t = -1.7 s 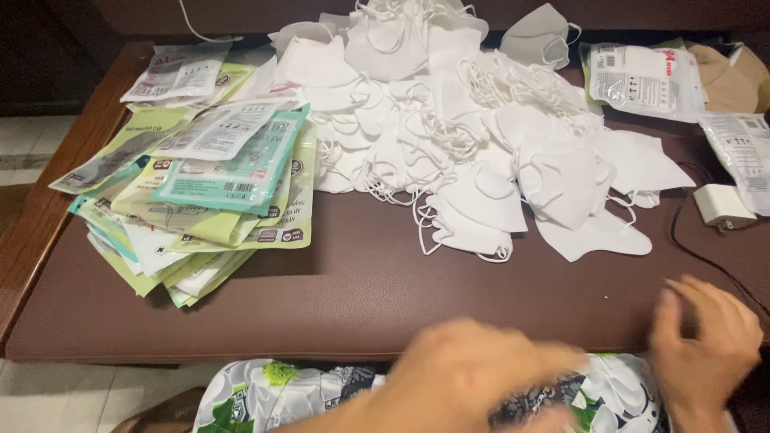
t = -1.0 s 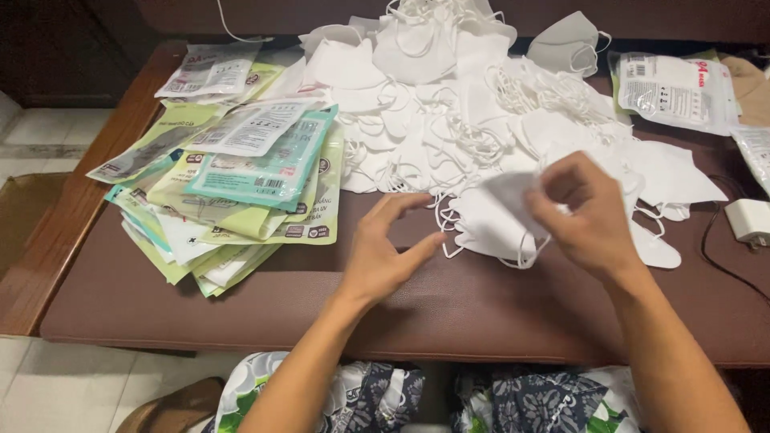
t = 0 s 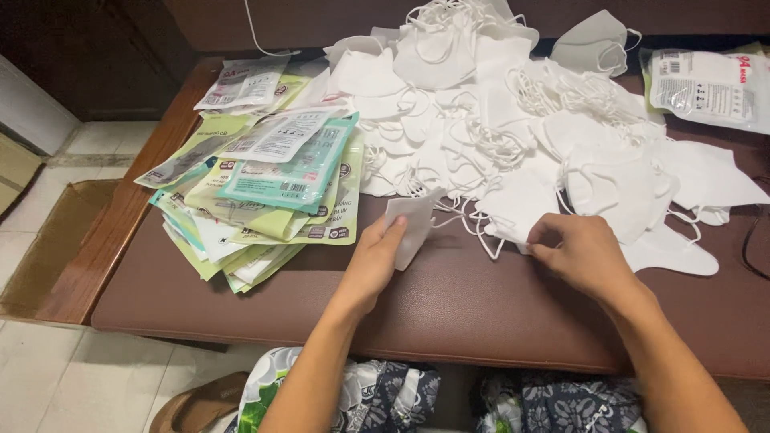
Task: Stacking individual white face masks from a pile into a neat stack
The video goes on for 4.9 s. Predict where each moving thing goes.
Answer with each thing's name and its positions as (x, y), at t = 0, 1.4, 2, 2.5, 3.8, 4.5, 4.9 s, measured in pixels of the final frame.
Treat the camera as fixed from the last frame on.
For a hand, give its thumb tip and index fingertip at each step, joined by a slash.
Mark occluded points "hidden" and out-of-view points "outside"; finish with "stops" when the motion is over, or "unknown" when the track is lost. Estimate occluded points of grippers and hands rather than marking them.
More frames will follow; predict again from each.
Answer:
stack of white face masks: (410, 229) (437, 245) (454, 250) (460, 274) (478, 282) (488, 281) (485, 270)
white folded face mask: (520, 207) (463, 242) (466, 252) (473, 278) hidden hidden hidden
left hand: (404, 219)/(421, 217) (413, 215)/(441, 222) (447, 240)/(445, 249) (462, 262)/(459, 247) (451, 248)/(472, 251) (476, 268)/(485, 260) (457, 257)/(469, 244)
right hand: (534, 251)/(534, 244) (470, 271)/(466, 261) (459, 281)/(461, 270) (482, 265)/(481, 239) (494, 255)/(495, 245) (492, 252)/(497, 244) (483, 263)/(491, 230)

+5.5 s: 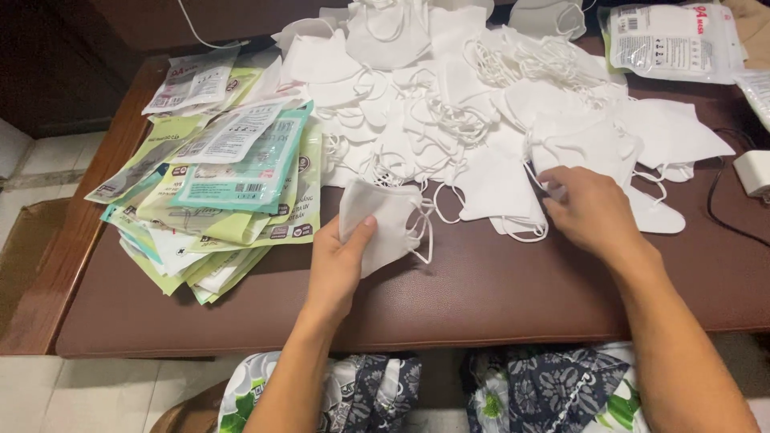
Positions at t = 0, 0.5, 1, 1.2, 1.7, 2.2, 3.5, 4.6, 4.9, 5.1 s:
stack of white face masks: (379, 224) (378, 223) (385, 223) (384, 225) (414, 239) (440, 269) (444, 260) (285, 198) (293, 197) (303, 196)
white folded face mask: (499, 184) (499, 184) (490, 185) (505, 169) (457, 304) (446, 278) hidden hidden hidden hidden
white folded face mask: hidden hidden hidden hidden (500, 192) (500, 192) (500, 192) (581, 222) (578, 229) (578, 229)
left hand: (374, 221)/(380, 225) (367, 221)/(377, 224) (371, 219)/(385, 215) (370, 219)/(383, 217) (404, 230)/(413, 237) (438, 249)/(440, 258) (441, 267)/(450, 259) (281, 195)/(285, 188) (288, 193)/(292, 197) (294, 193)/(301, 201)
right hand: (547, 204)/(535, 177) (516, 213)/(531, 196) (510, 216)/(533, 193) (526, 190)/(547, 188) (464, 257)/(463, 229) (450, 238)/(460, 227) (452, 240)/(459, 232) (619, 154)/(650, 123) (439, 161)/(443, 149) (443, 137)/(443, 131)

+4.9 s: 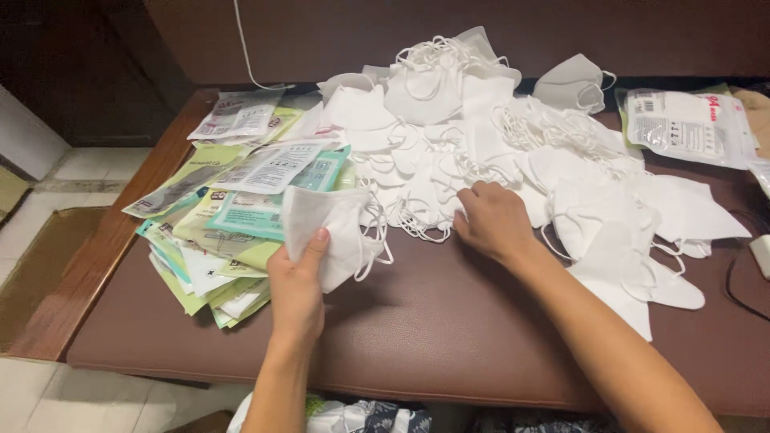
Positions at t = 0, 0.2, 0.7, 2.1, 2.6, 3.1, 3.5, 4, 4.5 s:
stack of white face masks: (328, 233) (336, 233) (357, 234) (382, 251) (386, 255) (393, 255) (412, 267) (449, 310) (450, 300)
white folded face mask: hidden (470, 175) (532, 203) (570, 190) (593, 204) (630, 195) (469, 304) (453, 314) hidden
white folded face mask: hidden hidden (501, 234) (535, 223) (583, 255) (588, 362) (553, 417) stops
left hand: (325, 229)/(327, 233) (330, 230)/(333, 237) (348, 229)/(356, 237) (375, 249)/(376, 259) (378, 252)/(382, 257) (385, 252)/(384, 265) (408, 263)/(414, 263) (454, 305)/(456, 300) (450, 295)/(450, 293)
right hand: (464, 213)/(469, 202) (468, 191)/(469, 185) (552, 188)/(560, 185) (597, 202)/(612, 211) (641, 188)/(642, 192) (685, 189)/(686, 193) (485, 264)/(487, 261) (454, 277)/(467, 272) (467, 268)/(478, 255)

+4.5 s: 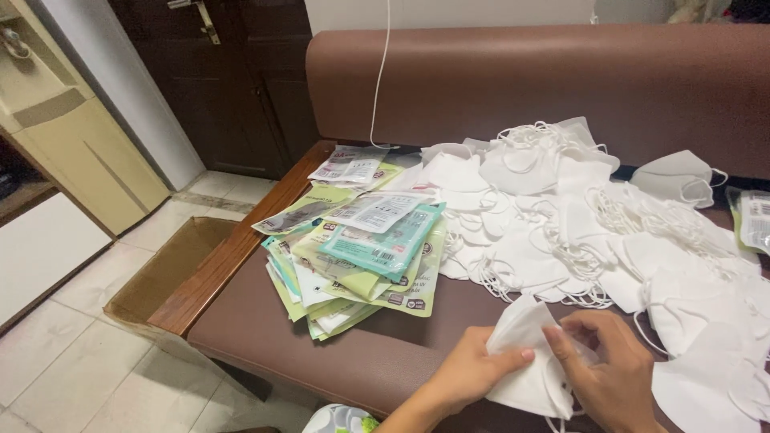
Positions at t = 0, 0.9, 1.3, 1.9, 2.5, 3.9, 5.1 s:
stack of white face masks: (529, 361) (520, 339) (531, 342) (532, 345) (532, 348) (471, 292) (488, 289)
white folded face mask: outside outside outside outside outside outside (585, 364)
left hand: (530, 355)/(529, 355) (502, 319)/(515, 316) (508, 328)/(524, 319) (534, 359)/(532, 323) (518, 336)/(520, 324) (460, 291)/(458, 280) (455, 313)/(485, 281)
right hand: (551, 332)/(564, 322) (546, 337)/(539, 318) (552, 340)/(544, 321) (559, 344)/(550, 322) (549, 340)/(553, 315) outside (588, 387)/(548, 337)

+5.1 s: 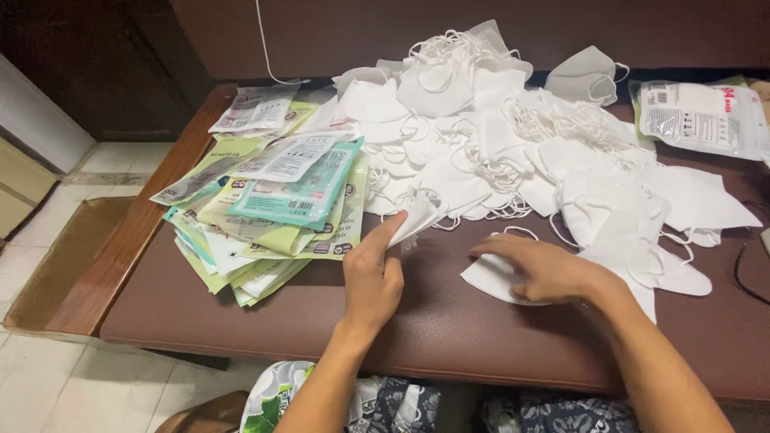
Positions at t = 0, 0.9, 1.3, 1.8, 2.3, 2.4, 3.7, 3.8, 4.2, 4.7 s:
stack of white face masks: (413, 219) (452, 255) (469, 281) (450, 261) (423, 243) (420, 242) (435, 250) (441, 255) (444, 257) (435, 248)
white folded face mask: (499, 277) (479, 300) (476, 288) hidden hidden hidden hidden hidden hidden hidden
white folded face mask: (600, 204) (600, 204) (600, 204) (600, 204) (611, 201) (613, 202) (467, 265) (461, 264) (451, 261) hidden
left hand: (384, 250)/(408, 212) (440, 260)/(447, 251) (444, 260)/(464, 252) (439, 257)/(437, 245) (406, 242)/(403, 230) (404, 241)/(402, 228) (416, 240)/(425, 234) (416, 240)/(432, 237) (432, 252)/(429, 243) (421, 247)/(419, 236)
right hand: (516, 292)/(479, 254) (492, 284)/(470, 282) (476, 267)/(494, 252) (482, 272)/(490, 249) (567, 241)/(610, 216) (577, 229)/(616, 212) (488, 268)/(500, 264) (477, 266)/(490, 268) (480, 265)/(487, 254) (567, 231)/(597, 211)

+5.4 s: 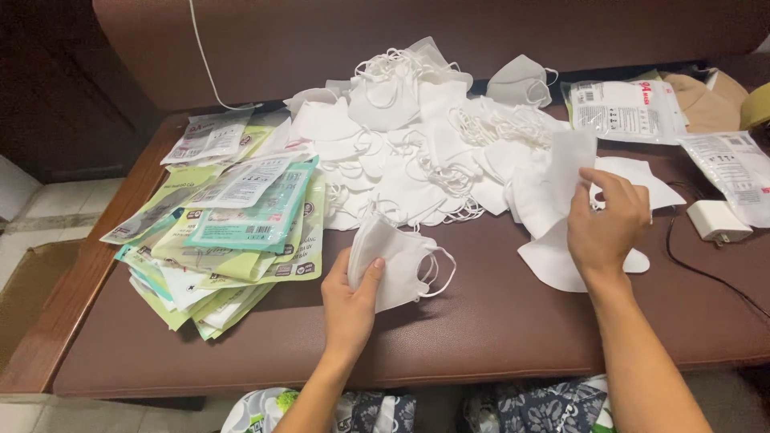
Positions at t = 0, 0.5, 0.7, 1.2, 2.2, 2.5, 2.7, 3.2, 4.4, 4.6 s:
stack of white face masks: (391, 260) (420, 260) (413, 260) (420, 285) (433, 277) (431, 278) (425, 274) (418, 271) (428, 290) (426, 292)
white folded face mask: (571, 168) (435, 251) hidden hidden hidden hidden hidden hidden hidden hidden
left hand: (379, 261)/(378, 257) (402, 273)/(409, 259) (405, 274)/(406, 258) (414, 302)/(425, 272) (415, 287)/(423, 273) (405, 290)/(413, 255) (401, 288)/(403, 251) (403, 288)/(394, 246) (426, 291)/(421, 269) (421, 288)/(414, 270)
right hand: (581, 188)/(582, 174) (411, 291)/(420, 251) (423, 292)/(422, 250) (436, 294)/(422, 243) (437, 283)/(443, 234) (455, 286)/(441, 257) (457, 284)/(440, 252) (446, 275)/(439, 258) (443, 271)/(450, 270) (441, 278)/(441, 267)

